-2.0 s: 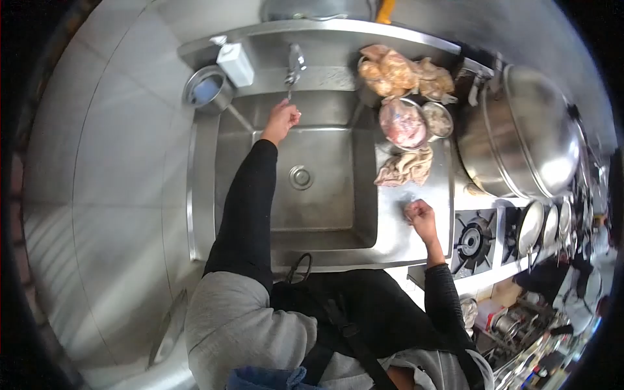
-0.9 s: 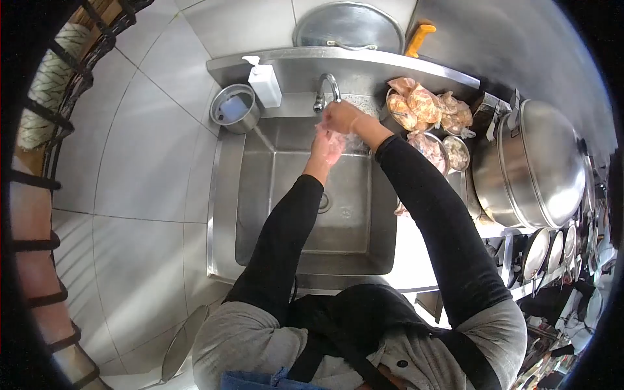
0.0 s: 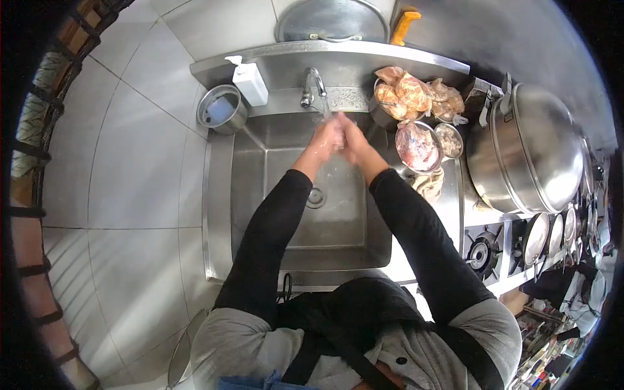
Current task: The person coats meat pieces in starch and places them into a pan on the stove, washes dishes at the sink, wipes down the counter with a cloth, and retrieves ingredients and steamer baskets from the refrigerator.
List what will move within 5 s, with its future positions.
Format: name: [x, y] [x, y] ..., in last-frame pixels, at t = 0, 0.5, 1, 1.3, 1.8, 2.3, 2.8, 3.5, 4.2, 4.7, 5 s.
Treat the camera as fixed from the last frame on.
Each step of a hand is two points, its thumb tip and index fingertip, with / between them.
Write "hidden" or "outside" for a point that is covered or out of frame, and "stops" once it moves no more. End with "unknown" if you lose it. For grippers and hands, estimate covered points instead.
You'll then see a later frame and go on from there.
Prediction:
handful of raw meat pieces: [338, 136] [333, 128] [323, 134] [329, 140] [358, 142] [344, 163] [334, 178] hidden hidden hidden [380, 230]
left hand: [340, 121]/[343, 125] [327, 117]/[325, 108] [308, 118]/[319, 108] [316, 116]/[325, 114] [367, 129]/[369, 128] [337, 152]/[350, 158] [341, 165]/[342, 166] [318, 165]/[316, 159] [313, 158]/[316, 154] [358, 236]/[352, 235] [424, 223]/[417, 232]
right hand: [338, 117]/[329, 126] [333, 110]/[323, 119] [319, 122]/[314, 119] [315, 125]/[310, 124] [364, 129]/[353, 124] [340, 136]/[335, 146] [361, 185]/[362, 183] [365, 241]/[366, 237] [421, 250]/[418, 259] [481, 325]/[483, 322] [461, 339]/[461, 338]

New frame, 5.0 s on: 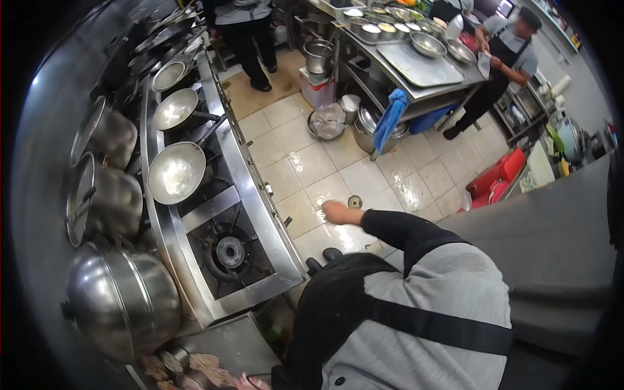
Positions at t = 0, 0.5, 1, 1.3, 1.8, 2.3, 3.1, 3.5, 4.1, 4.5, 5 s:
handful of raw meat pieces: [258, 384] [256, 228] [357, 100] [433, 71] [494, 90] [529, 112] [558, 155] [546, 172] [557, 189] [563, 200] [546, 181]
small steel bowl: hidden hidden [560, 189] [560, 189] [560, 189] [561, 191] [553, 172] [546, 171] [557, 189] [564, 202] [545, 182]
left hand: [231, 370]/[241, 369] [254, 206]/[257, 212] [368, 91]/[364, 94] [438, 66]/[436, 69] [497, 90]/[495, 90] [529, 112]/[527, 112] [563, 154]/[560, 157] [547, 160]/[547, 159] [559, 177]/[559, 176] [566, 189]/[566, 189] [554, 171]/[554, 177]
right hand: [327, 219]/[327, 217] [407, 228]/[406, 226] [443, 156]/[444, 152] [476, 156]/[476, 155] [552, 164]/[550, 168] [557, 185]/[555, 188] [552, 167]/[552, 168] [565, 196]/[564, 198] [565, 223]/[566, 227] [569, 199]/[569, 202] [555, 174]/[555, 178]

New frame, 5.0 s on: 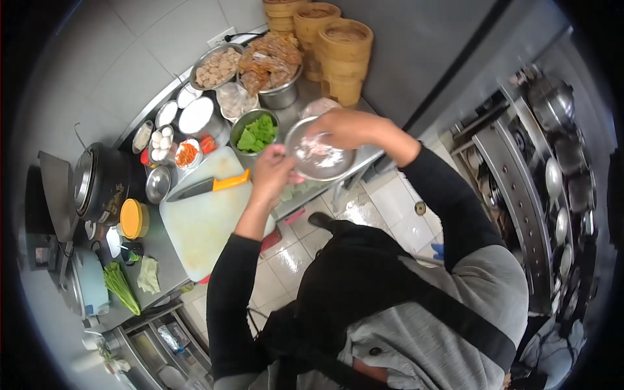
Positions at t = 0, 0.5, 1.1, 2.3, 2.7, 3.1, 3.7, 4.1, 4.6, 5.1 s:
handful of raw meat pieces: [317, 149] [458, 185] [445, 182] [206, 158] [267, 147] [412, 192] [499, 217] [526, 203] [540, 209] [556, 225]
small steel bowl: [320, 149] [461, 184] [443, 181] [206, 160] [265, 144] [422, 192] [501, 219] [528, 205] [542, 211] [557, 227]
left hand: [295, 160]/[289, 152] [454, 181]/[450, 173] [435, 178]/[429, 171] [190, 179]/[186, 177] [238, 156]/[235, 150] [411, 187]/[409, 180] [502, 211]/[502, 204] [529, 193]/[530, 190] [545, 200]/[545, 197] [560, 217]/[560, 215]
right hand: [324, 142]/[313, 138] [474, 191]/[471, 180] [462, 174]/[459, 167] [192, 110]/[192, 107] [257, 135]/[252, 131] [422, 199]/[417, 184] [509, 216]/[511, 210] [530, 202]/[535, 200] [545, 211]/[548, 207] [560, 226]/[563, 223]

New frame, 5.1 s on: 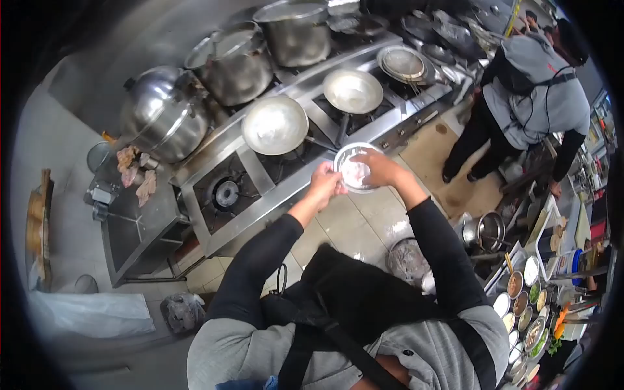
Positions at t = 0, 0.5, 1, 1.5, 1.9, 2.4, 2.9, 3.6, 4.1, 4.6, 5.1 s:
handful of raw meat pieces: [356, 172] [385, 118] [383, 106] [352, 102] [353, 101] [353, 101] [353, 101] hidden hidden hidden hidden
small steel bowl: [360, 168] [386, 117] [386, 105] [353, 102] stops
left hand: [343, 176]/[338, 170] [371, 111]/[368, 108] [371, 97]/[368, 94] [339, 93]/[340, 91] [400, 87]/[402, 90] [429, 128]/[428, 132] [422, 124]/[421, 125] [486, 144]/[485, 149] unknown
right hand: [361, 178]/[354, 163] [388, 113]/[381, 102] [386, 96]/[380, 92] [442, 102]/[440, 99] [479, 139]/[478, 137] [490, 147]/[489, 146] [485, 168]/[486, 169] [510, 202]/[510, 202] [506, 354]/[509, 355] [485, 377]/[488, 378] [533, 340]/[537, 334]

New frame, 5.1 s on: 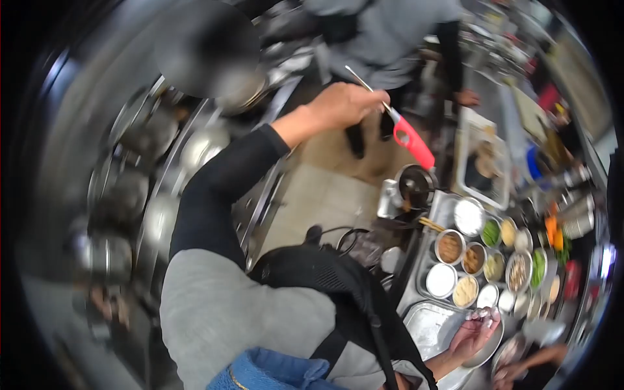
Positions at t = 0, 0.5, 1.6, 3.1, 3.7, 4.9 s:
red long-nosed lighter: [405, 132] [211, 155] [211, 102] [445, 51] hidden hidden
left hand: [378, 110]/[382, 103] [203, 123]/[199, 120] [207, 99]/[211, 98] [427, 49]/[439, 44] [602, 173]/[602, 170] [199, 156]/[196, 154]
right hand: [487, 322]/[494, 309] [420, 215]/[424, 201] [336, 66]/[338, 63] [393, 175]/[404, 170] [380, 283]/[388, 286] [237, 82]/[234, 80]

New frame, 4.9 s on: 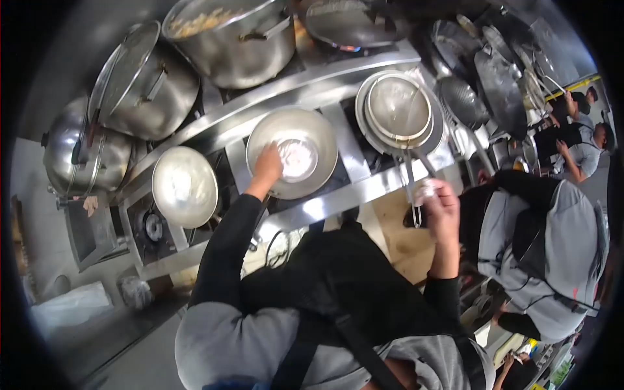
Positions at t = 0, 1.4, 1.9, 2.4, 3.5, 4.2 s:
handful of raw meat pieces: [296, 160] [291, 142] [293, 138] [303, 128] [297, 129] [299, 121]
small steel bowl: [295, 159] [292, 141] [295, 139] [294, 129] [295, 125] [298, 116]
starch-coated meat piece: hidden hidden hidden [287, 111] [357, 24] [352, 37]
left hand: [280, 159]/[278, 145] [279, 156]/[271, 152] [282, 151]/[274, 148] [279, 142]/[272, 138] [276, 144]/[270, 140] [281, 130]/[274, 127]
right hand: [427, 195]/[427, 184] [296, 147]/[286, 145] [306, 139]/[294, 138] [295, 104]/[284, 97] [361, 17]/[357, 13] [311, 111]/[300, 104]

